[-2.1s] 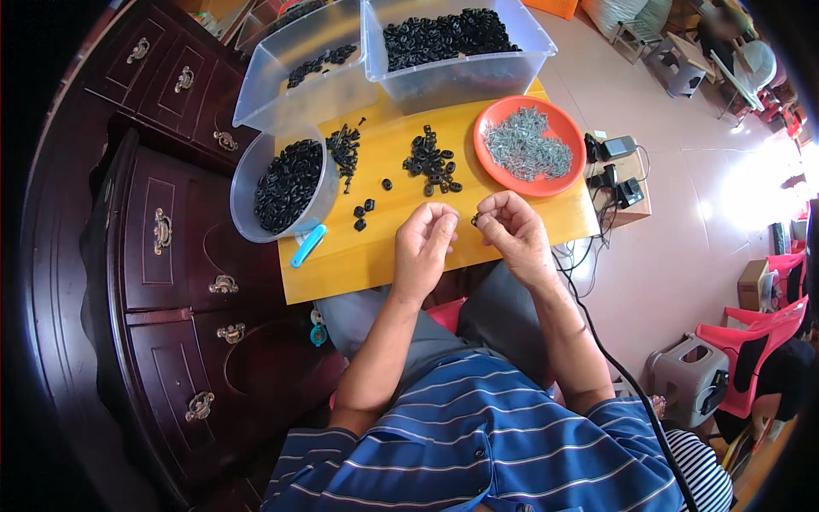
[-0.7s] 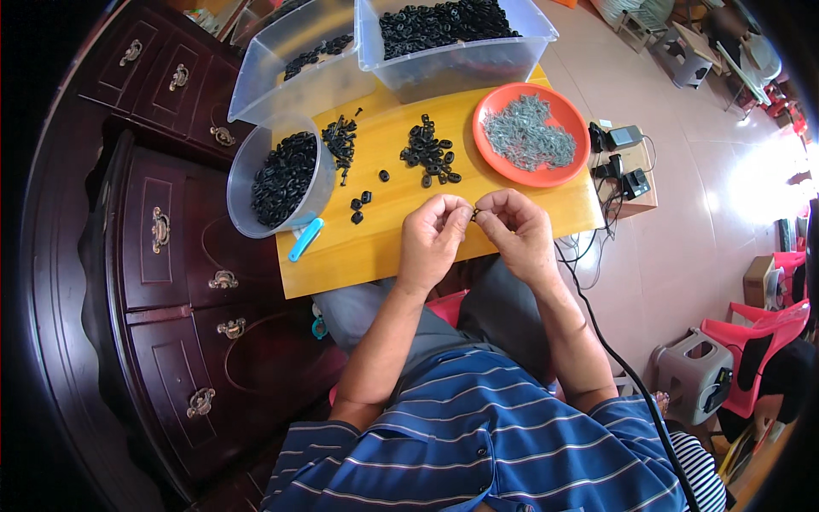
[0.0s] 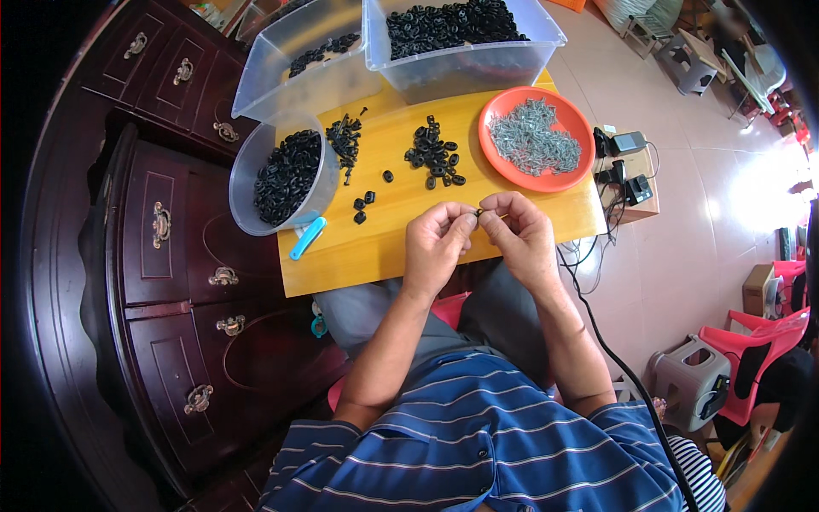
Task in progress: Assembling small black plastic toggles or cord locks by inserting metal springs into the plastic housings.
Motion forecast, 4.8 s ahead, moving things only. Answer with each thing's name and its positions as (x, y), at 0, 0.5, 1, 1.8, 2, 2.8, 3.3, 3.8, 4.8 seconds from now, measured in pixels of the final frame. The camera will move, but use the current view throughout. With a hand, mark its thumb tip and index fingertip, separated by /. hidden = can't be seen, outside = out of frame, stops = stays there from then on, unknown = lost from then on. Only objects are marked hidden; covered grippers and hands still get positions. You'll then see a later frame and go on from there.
black oval cord lock housing: (430, 183) (430, 183) (429, 183) (449, 210) (460, 213) (468, 215) (472, 220) (482, 215) (481, 218)
left hand: (472, 217)/(475, 215) (435, 201)/(427, 188) (430, 189)/(427, 179) (443, 205)/(449, 196) (456, 213)/(461, 200) (464, 227)/(470, 204) (469, 226)/(477, 205) (487, 231)/(484, 190) (482, 224)/(483, 202)

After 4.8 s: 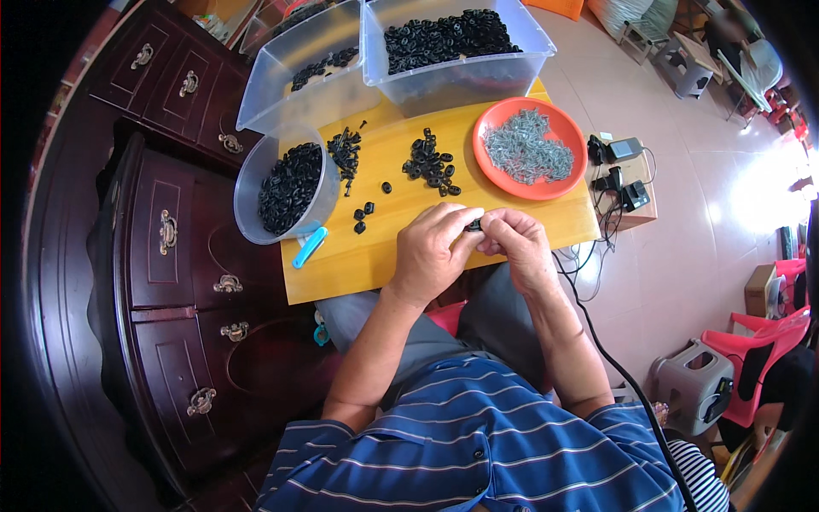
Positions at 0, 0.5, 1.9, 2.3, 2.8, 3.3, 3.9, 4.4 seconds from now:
black oval cord lock housing: (473, 225) (416, 226) (379, 201) stops
black cord lock plunger: hidden hidden (471, 222) (491, 217) hidden hidden hidden hidden
left hand: (476, 231)/(476, 211) (421, 232)/(418, 216) (460, 222)/(457, 221) (477, 204)/(479, 203) (506, 166)/(511, 161) stops
right hand: (488, 219)/(480, 227) (474, 236)/(480, 238) (477, 231)/(483, 230) (496, 213)/(495, 217) (488, 227)/(486, 216) (484, 222)/(481, 222) stops

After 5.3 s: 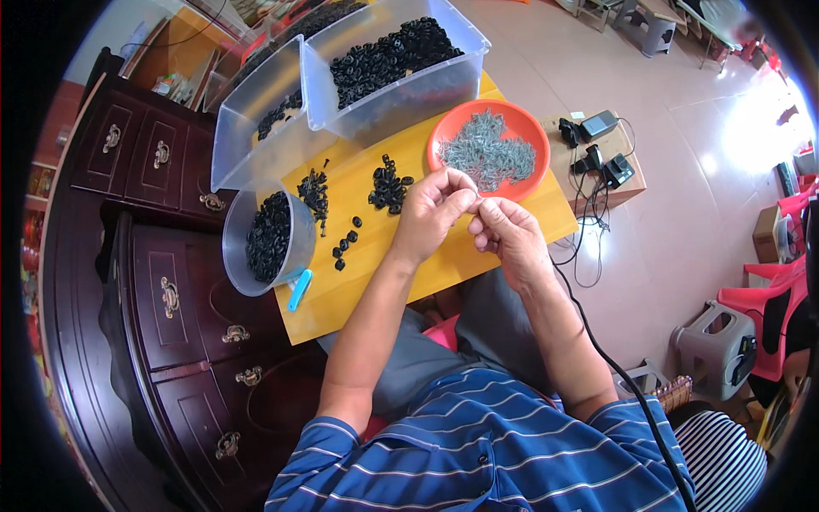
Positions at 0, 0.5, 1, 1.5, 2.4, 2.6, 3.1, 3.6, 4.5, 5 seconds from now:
bunch of small metal springs: (477, 196) (466, 216) (446, 230) (445, 233) (443, 239) (443, 237) (438, 239) stops
left hand: (468, 193)/(471, 194) (459, 220)/(458, 219) (441, 227)/(439, 237) (426, 230)/(435, 243) (437, 240)/(443, 236) (437, 240)/(441, 237) (435, 238)/(438, 247) (423, 234)/(430, 243) stops
right hand: (486, 203)/(472, 211) (474, 214)/(466, 220) (454, 236)/(456, 236) (498, 185)/(505, 176) (448, 234)/(448, 241) (448, 236)/(449, 242) (444, 245)/(448, 242) (460, 216)/(463, 214) (450, 224)/(440, 220) (450, 221)/(451, 220)

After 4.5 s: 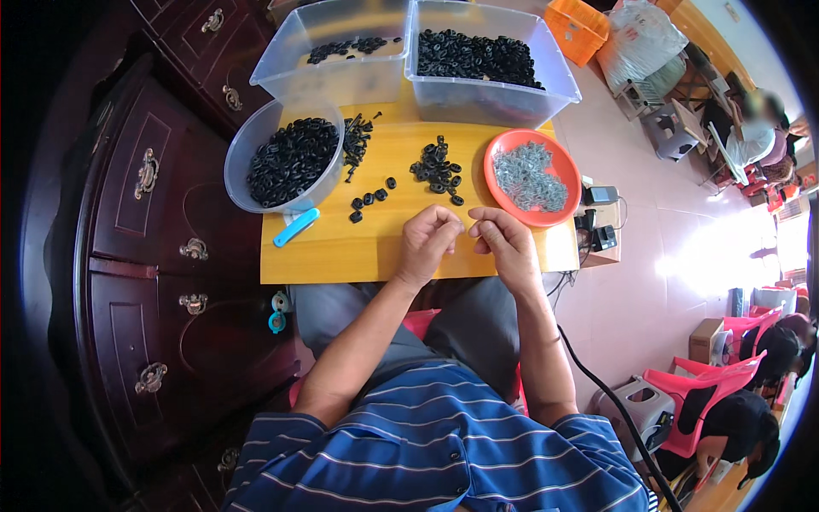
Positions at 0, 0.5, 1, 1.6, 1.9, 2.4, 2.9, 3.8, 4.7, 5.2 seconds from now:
black cord lock plunger: hidden hidden (474, 232) (475, 232) (475, 229) (475, 230) (474, 230) (502, 218) stops
black oval cord lock housing: (457, 200) (457, 200) (457, 200) (457, 200) (457, 200) (457, 200) (457, 200) (457, 202) (454, 221) (487, 243)
left hand: (456, 223)/(457, 229) (457, 225)/(459, 229) (458, 227)/(459, 232) (464, 232)/(465, 235) (464, 233)/(464, 235) (464, 232)/(464, 235) (466, 232)/(465, 236) (453, 208)/(457, 196) (452, 226)/(451, 214) (481, 245)/(481, 233)
right hand: (484, 222)/(474, 215) (489, 219)/(488, 219) (480, 227)/(476, 225) (480, 229)/(480, 229) (479, 232)/(480, 227) (479, 233)/(479, 227) (478, 235)/(479, 230) (509, 218)/(508, 213) stops

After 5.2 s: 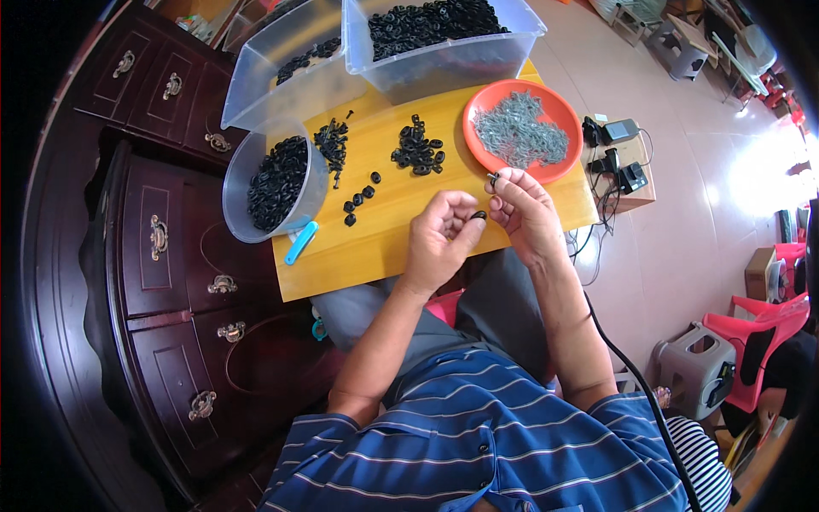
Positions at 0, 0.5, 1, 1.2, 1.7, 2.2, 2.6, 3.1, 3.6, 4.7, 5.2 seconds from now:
black cord lock plunger: (494, 179) (491, 176) (494, 175) (491, 176) (475, 191) (467, 199) (468, 198) (466, 200) (461, 200) hidden hidden
black oval cord lock housing: (479, 216) (506, 238) (506, 237) (506, 235) (448, 192) (453, 195) (453, 194) (457, 197) (456, 199) (459, 207) (457, 208)
left hand: (477, 219)/(473, 206) (506, 244)/(511, 230) (507, 247)/(513, 226) (504, 244)/(507, 225) (445, 200)/(441, 181) (447, 201)/(447, 184) (448, 201)/(448, 184) (451, 204)/(451, 185) (451, 202)/(455, 185) (469, 217)/(467, 189) (465, 222)/(466, 192)
right hand: (502, 181)/(499, 175) (499, 182)/(496, 176) (503, 180)/(497, 176) (500, 182)/(496, 177) (485, 191)/(483, 185) (475, 202)/(473, 194) (474, 200)/(474, 193) (472, 204)/(472, 195) (467, 203)/(466, 196) (474, 194)/(462, 202) (473, 200)/(462, 206)

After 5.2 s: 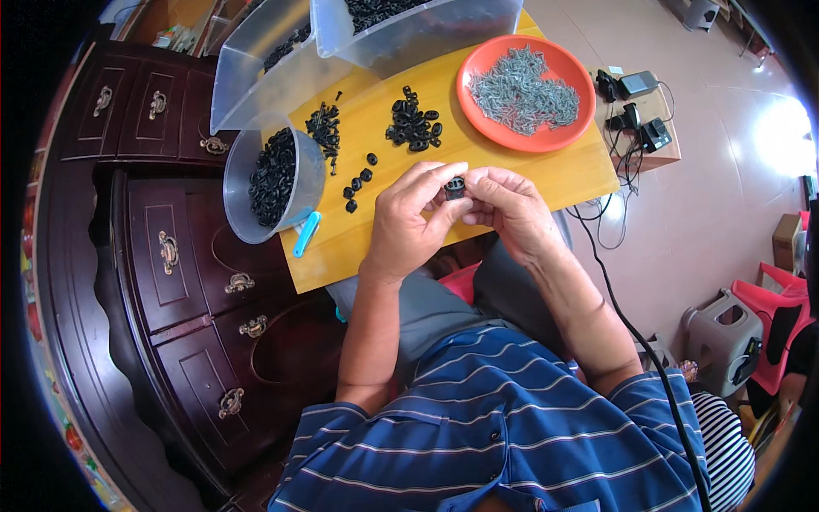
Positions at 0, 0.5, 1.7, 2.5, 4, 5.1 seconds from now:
black oval cord lock housing: (454, 188) (461, 174) (485, 165) (466, 188) stops
left hand: (466, 201)/(464, 168) (466, 188)/(454, 147) (432, 198)/(427, 181) (321, 237)/(307, 227) (389, 119)/(358, 103) (380, 343)/(386, 345)
right hand: (473, 176)/(462, 184) (473, 171)/(463, 176) (498, 161)/(483, 164) (475, 177)/(472, 180) (481, 182)/(468, 175) (471, 182)/(458, 181)

